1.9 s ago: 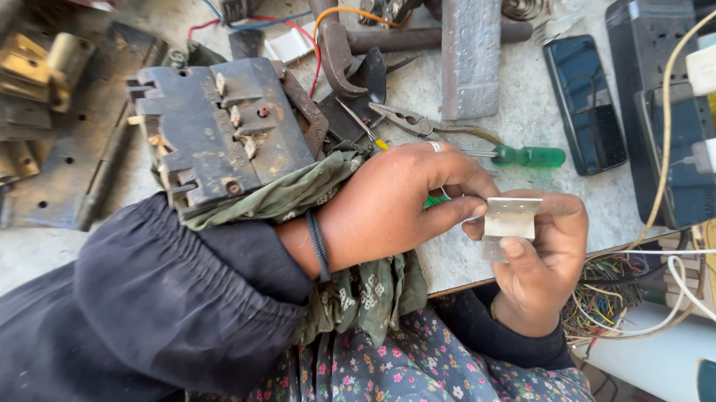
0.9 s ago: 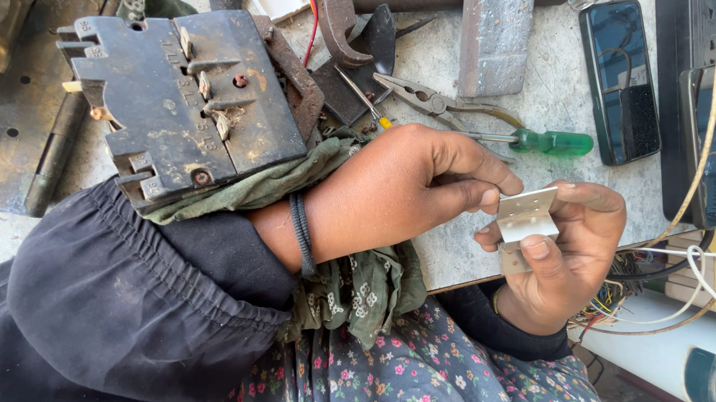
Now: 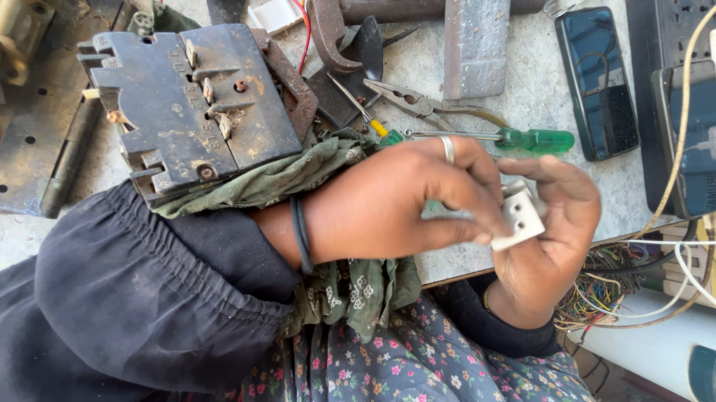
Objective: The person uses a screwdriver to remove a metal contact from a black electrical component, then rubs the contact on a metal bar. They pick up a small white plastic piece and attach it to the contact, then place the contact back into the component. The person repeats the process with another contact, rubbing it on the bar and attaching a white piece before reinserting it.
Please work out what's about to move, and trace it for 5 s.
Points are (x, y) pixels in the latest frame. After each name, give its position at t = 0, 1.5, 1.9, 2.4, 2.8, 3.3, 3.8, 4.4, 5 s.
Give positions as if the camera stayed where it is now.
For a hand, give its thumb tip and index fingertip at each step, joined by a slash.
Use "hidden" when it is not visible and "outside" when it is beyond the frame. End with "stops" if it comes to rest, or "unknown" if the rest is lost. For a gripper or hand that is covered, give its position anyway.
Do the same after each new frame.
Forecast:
small silver cranked hinge: (518, 218) (486, 186) (494, 181) (505, 204) (475, 208) (501, 190) (481, 153) (484, 26) outside
left hand: (480, 249)/(504, 234) (491, 233)/(467, 165) (454, 193)/(488, 147) (461, 227)/(460, 202) (468, 200)/(479, 194) (480, 219)/(504, 161) (477, 184)/(461, 131) (460, 102)/(454, 18) (452, 119)/outside
right hand: (509, 211)/(547, 176) (456, 209)/(515, 191) (491, 219)/(535, 173) (544, 193)/(562, 180) (493, 201)/(505, 178) (510, 198)/(533, 152) (461, 205)/(506, 131) (475, 78)/outside outside

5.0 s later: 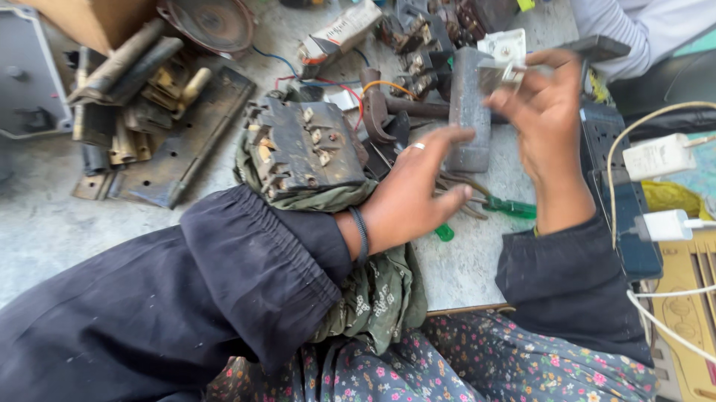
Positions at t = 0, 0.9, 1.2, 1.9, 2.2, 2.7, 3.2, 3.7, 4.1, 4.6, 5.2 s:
small silver cranked hinge: (501, 77) (498, 75) (499, 80) (503, 97) (500, 83) (499, 73) (492, 71) (498, 75) (522, 132) (482, 158) (472, 172)
left hand: (466, 194)/(471, 131) (476, 239)/(472, 169) (479, 245)/(473, 169) (482, 246)/(474, 171) (480, 249)/(470, 173) (481, 250)/(473, 168) (482, 249)/(473, 163) (483, 247)/(474, 162) (493, 233)/(482, 156) (480, 172)/(468, 124) (463, 149)/(476, 144)
right hand: (497, 100)/(526, 68) (486, 96)/(495, 84) (482, 97)/(493, 77) (489, 121)/(496, 112) (484, 106)/(493, 98) (483, 99)/(493, 91) (488, 90)/(494, 87) (490, 99)/(495, 93) (516, 147)/(519, 137) (512, 155)/(497, 149) (508, 168)/(493, 161)

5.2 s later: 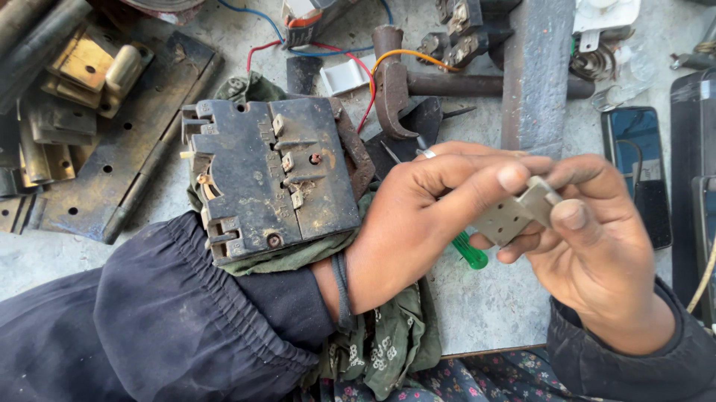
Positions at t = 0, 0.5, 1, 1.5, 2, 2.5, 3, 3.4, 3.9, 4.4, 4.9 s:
small silver cranked hinge: (517, 211) (525, 195) (519, 192) (526, 190) (514, 194) (510, 196) (508, 193) (521, 183) outside hidden hidden
left hand: (509, 191)/(531, 173) (505, 186)/(533, 148) (500, 184)/(536, 143) (499, 186)/(535, 143) (489, 180)/(526, 146) (479, 187)/(525, 149) (477, 184)/(520, 152) (489, 198)/(491, 136) (497, 213)/(490, 139) (495, 225)/(513, 184) outside
right hand: (576, 204)/(554, 187) (580, 181)/(547, 170) (566, 191)/(549, 175) (544, 204)/(548, 176) (515, 211)/(538, 167) (504, 210)/(532, 172) (503, 208)/(530, 166) (546, 179)/(532, 164) outside outside (440, 223)/(435, 197)

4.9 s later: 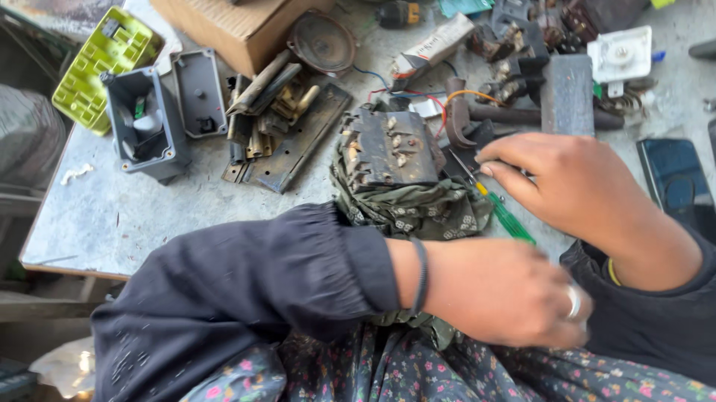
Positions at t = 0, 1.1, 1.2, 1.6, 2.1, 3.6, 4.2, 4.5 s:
black electrical contactor: (389, 150) (392, 150) (394, 150) (384, 116) (387, 114) (404, 132) (403, 129) (407, 126)
green screwdriver with yellow collar: (490, 199) (486, 205) (499, 203) (509, 197) (473, 220) (494, 176) (497, 169) (504, 173)
left hand: (542, 337)/(566, 328) (382, 210)/(386, 93) (383, 206)/(397, 85) (373, 178)/(393, 53) (382, 173)/(383, 54) (396, 187)/(405, 74) stops
right hand: (489, 172)/(486, 157) (489, 225)/(508, 213) (504, 216)/(517, 208) (513, 216)/(505, 195) (484, 235)/(462, 206) (492, 190)/(483, 169) (500, 186)/(489, 157) (494, 190)/(502, 156)

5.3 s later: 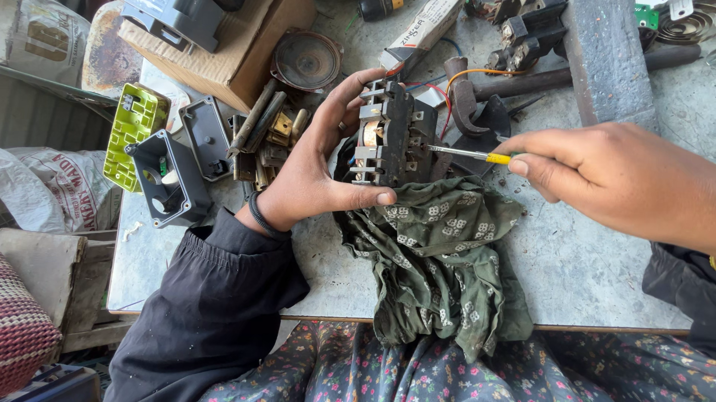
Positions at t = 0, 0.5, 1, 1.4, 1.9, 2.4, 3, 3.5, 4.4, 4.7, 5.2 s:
black electrical contactor: (394, 134) (389, 130) (379, 127) (378, 128) (377, 131) (381, 139) stops
green screwdriver with yellow collar: (503, 160) (481, 152) (497, 140) (520, 132) (508, 125) stops
long brass hinge: hidden hidden hidden hidden outside (506, 50) (435, 195) (470, 158) (482, 238) (470, 240) (461, 236)
translucent plastic sleeve: hidden hidden hidden hidden outside (485, 49) (417, 193) (418, 171) hidden hidden hidden
brass socket bracket: hidden hidden hidden hidden hidden hidden hidden hidden (619, 35) (623, 29) (592, 102)
left hand: (389, 203)/(369, 78) (396, 196)/(372, 73) (401, 183)/(363, 57) (388, 184)/(357, 67) (326, 129)/(353, 76) (365, 157)/(336, 79) (374, 178)/(374, 167) (366, 195)/(364, 172) (439, 253)/(466, 228) (454, 278)/(466, 238) (443, 283)/(463, 240)
right hand: (525, 170)/(511, 155) (510, 176)/(494, 146) (517, 167)/(476, 131) (547, 94)/(551, 69) outside (552, 78)/(538, 34) (480, 167)/(443, 174) (522, 162)/(499, 114) (622, 77)/(631, 44) (618, 52)/(619, 8) (639, 90)/(587, 71)

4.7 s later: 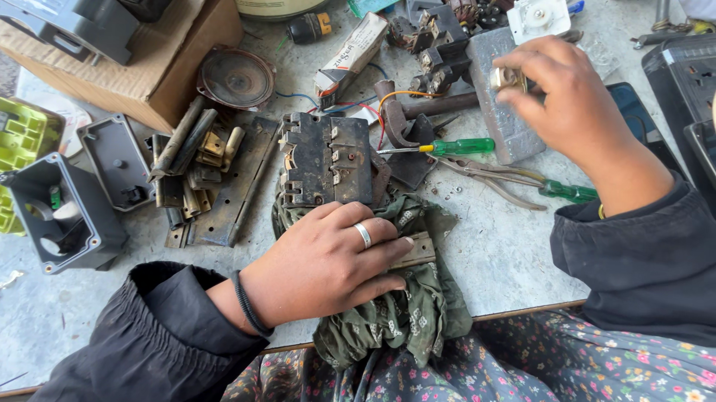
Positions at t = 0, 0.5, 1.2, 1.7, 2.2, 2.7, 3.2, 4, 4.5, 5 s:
long brass hinge: (409, 251) (404, 248) (403, 244) (405, 245) (402, 244) (404, 243) (410, 244) (449, 222) (467, 191) (431, 221)
brass socket bracket: (507, 79) (482, 131) (468, 136) (465, 133) (464, 147) (474, 133) (437, 221) (433, 225) (430, 228) hidden
left hand: (398, 289)/(406, 250) (391, 293)/(407, 252) (387, 289)/(405, 251) (387, 293)/(399, 262) (388, 296)/(400, 263) (387, 298)/(402, 254) (376, 269)/(395, 240) (375, 257)/(403, 207) (395, 268)/(395, 208) (392, 265)/(397, 210)
right hand: (505, 97)/(504, 64) (528, 125)/(492, 109) (506, 156)/(500, 128) (503, 159)/(504, 127) (523, 134)/(502, 129) (513, 132)/(494, 111) (461, 243)/(445, 217) (487, 213)/(466, 200) (498, 172)/(476, 164) (452, 216)/(443, 200)

